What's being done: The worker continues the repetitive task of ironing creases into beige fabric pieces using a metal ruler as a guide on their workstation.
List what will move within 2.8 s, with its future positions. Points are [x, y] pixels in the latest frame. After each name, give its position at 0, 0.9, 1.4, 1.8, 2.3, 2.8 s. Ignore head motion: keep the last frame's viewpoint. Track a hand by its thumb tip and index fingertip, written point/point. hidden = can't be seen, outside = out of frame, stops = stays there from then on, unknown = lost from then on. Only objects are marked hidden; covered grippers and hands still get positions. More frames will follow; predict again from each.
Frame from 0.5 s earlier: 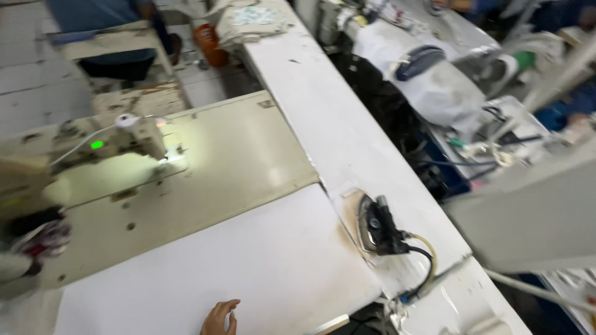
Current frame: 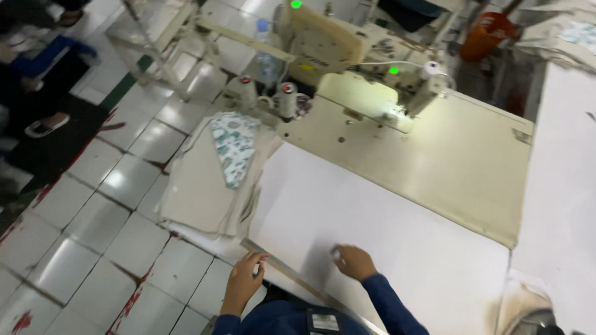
beige garment piece with floral patches: [219, 175] [331, 241] [393, 203] [350, 236] stops
long metal ruler: [303, 284] [303, 284] [303, 284] [303, 284] outside [495, 323]
left hand: [263, 270]/[271, 263] [229, 240]/[235, 235] [261, 149]/[236, 154] [242, 237]/[238, 243] [340, 309]/[337, 304] [356, 286]/[359, 273]
right hand: [335, 266]/[334, 265] [459, 314]/[449, 296] [583, 312]/[584, 305] [450, 325]/[458, 328] outside outside/[430, 330]

